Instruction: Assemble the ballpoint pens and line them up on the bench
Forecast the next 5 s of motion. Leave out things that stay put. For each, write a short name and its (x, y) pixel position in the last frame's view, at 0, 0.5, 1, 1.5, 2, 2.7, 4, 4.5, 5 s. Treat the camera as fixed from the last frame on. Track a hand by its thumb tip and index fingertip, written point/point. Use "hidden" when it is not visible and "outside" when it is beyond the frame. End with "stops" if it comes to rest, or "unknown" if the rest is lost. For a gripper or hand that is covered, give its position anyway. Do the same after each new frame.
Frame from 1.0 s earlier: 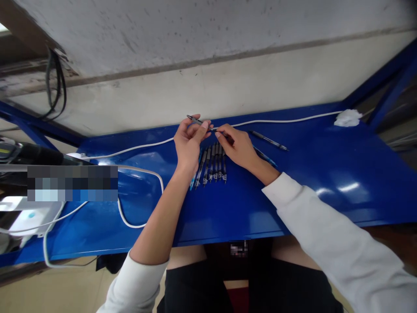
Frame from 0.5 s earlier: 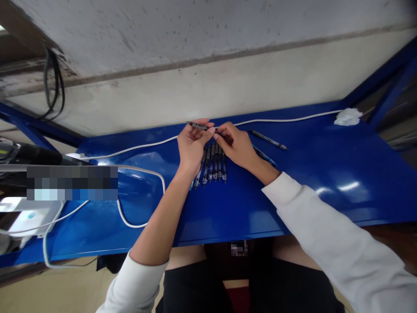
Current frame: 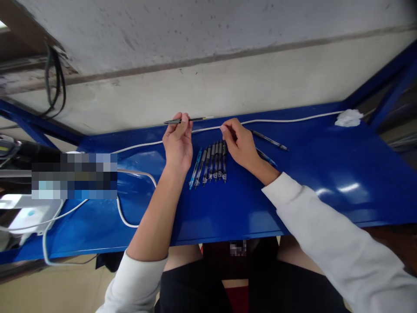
black ballpoint pen with grey grip: (184, 120) (189, 123) (189, 122) (201, 122) (207, 126) (215, 130) (214, 126) stops
left hand: (184, 118)/(180, 115) (200, 120)/(195, 117) (200, 119)/(194, 113) (214, 123)/(211, 121) (220, 127)/(216, 123) (228, 133)/(223, 129) (223, 125)/(219, 124) (224, 125)/(219, 123) (223, 126)/(213, 130)
right hand: (222, 128)/(223, 134) (218, 130)/(221, 135) (216, 133)/(221, 138) (212, 137)/(218, 140) (212, 139)/(219, 135) (215, 136)/(218, 132) (217, 134)/(221, 134) stops

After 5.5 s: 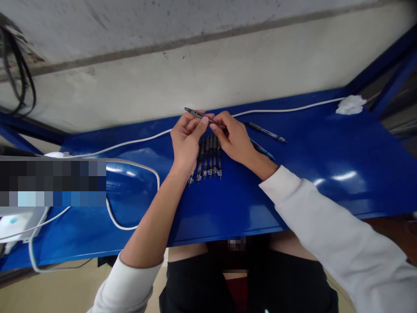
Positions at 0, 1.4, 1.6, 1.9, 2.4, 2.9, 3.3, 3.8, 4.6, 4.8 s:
black ballpoint pen with grey grip: (206, 119) (204, 118) (205, 120) (204, 118) (204, 120) (202, 117) (202, 116) (232, 125) (241, 132) (241, 129)
left hand: (212, 117)/(206, 116) (211, 117)/(210, 118) (211, 117)/(210, 118) (211, 117)/(210, 118) (210, 116)/(209, 118) (207, 115)/(209, 120) (205, 113)/(209, 119) (152, 108)/(178, 117) (162, 106)/(181, 121) (166, 105)/(182, 120)
right hand: (210, 125)/(213, 128) (211, 124)/(214, 129) (209, 127)/(214, 126) (211, 123)/(214, 129) (209, 126)/(213, 125) (208, 124)/(210, 132) (211, 116)/(218, 124) (236, 92)/(236, 113) (251, 100)/(252, 120) (251, 96)/(250, 117)

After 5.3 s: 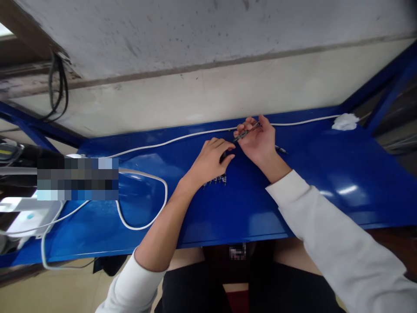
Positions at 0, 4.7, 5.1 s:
black ballpoint pen with grey grip: (247, 132) (229, 161) (229, 161)
blue ballpoint pen with turquoise grip: hidden (283, 125) (257, 139)
left hand: (233, 154)/(235, 152) (260, 199)/(271, 173) (248, 136)/(256, 131)
right hand: (260, 107)/(254, 123) (278, 128)/(265, 124) (254, 137)/(247, 152)

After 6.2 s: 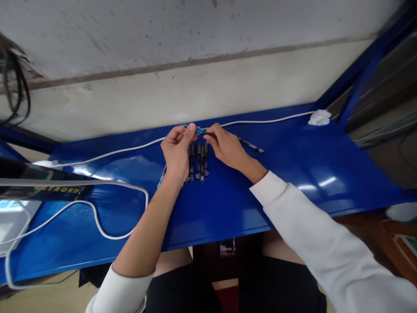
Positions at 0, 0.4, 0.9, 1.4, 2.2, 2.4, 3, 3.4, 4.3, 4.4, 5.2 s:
blue ballpoint pen with turquoise grip: (200, 131) (200, 131) (200, 131) (201, 131) (199, 131) (193, 129) (177, 126) (181, 127) (193, 127) (196, 130) (169, 126)
left hand: (195, 124)/(193, 132) (195, 125)/(193, 131) (195, 125)/(193, 131) (196, 126)/(193, 131) (192, 125)/(189, 130) (183, 122)/(183, 127) (163, 120)/(165, 123) (168, 120)/(171, 122) (201, 128)/(197, 127) (205, 133)/(199, 128) (171, 120)/(169, 129)
right hand: (205, 137)/(205, 136) (205, 137)/(207, 138) (206, 137)/(204, 136) (207, 137)/(207, 136) (207, 138)/(208, 135) (207, 136)/(205, 136) (207, 136)/(207, 138) (207, 136)/(207, 138) (206, 137)/(205, 136) (206, 138)/(206, 137) (209, 132)/(213, 128)

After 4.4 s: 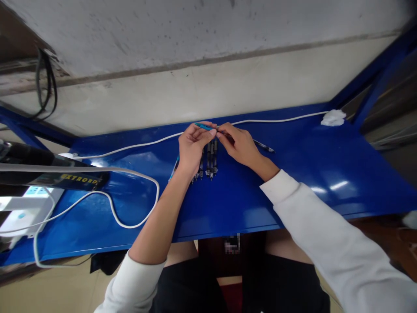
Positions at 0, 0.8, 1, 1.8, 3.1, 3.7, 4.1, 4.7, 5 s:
blue ballpoint pen with turquoise grip: (207, 128) (182, 123) (187, 124) (196, 124) (211, 130) stops
left hand: (217, 130)/(211, 126) (184, 118)/(181, 126) (188, 120)/(185, 127) (199, 123)/(194, 119) (219, 131)/(213, 127) stops
right hand: (217, 136)/(216, 135) (221, 129)/(224, 126) (221, 130)/(224, 127) (217, 135)/(217, 138) (215, 139)/(220, 136) (215, 139)/(219, 135) (215, 138)/(217, 139) stops

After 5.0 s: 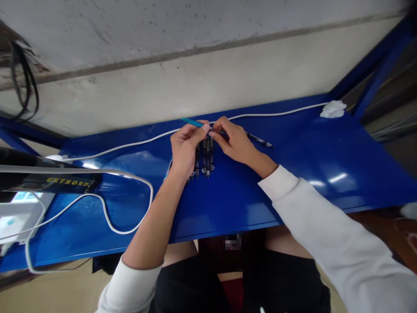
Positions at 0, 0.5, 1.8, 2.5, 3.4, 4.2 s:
blue ballpoint pen with turquoise grip: (203, 127) (202, 125) (198, 124) (197, 122) (248, 129) (247, 129)
left hand: (211, 126)/(207, 124) (209, 124)/(206, 124) (201, 121)/(201, 121) (200, 119)/(202, 125) (177, 110)/(196, 121) (179, 111)/(198, 122)
right hand: (210, 135)/(213, 134) (210, 134)/(214, 136) (210, 133)/(216, 137) (210, 123)/(215, 138) (263, 90)/(260, 119) (261, 100)/(260, 121)

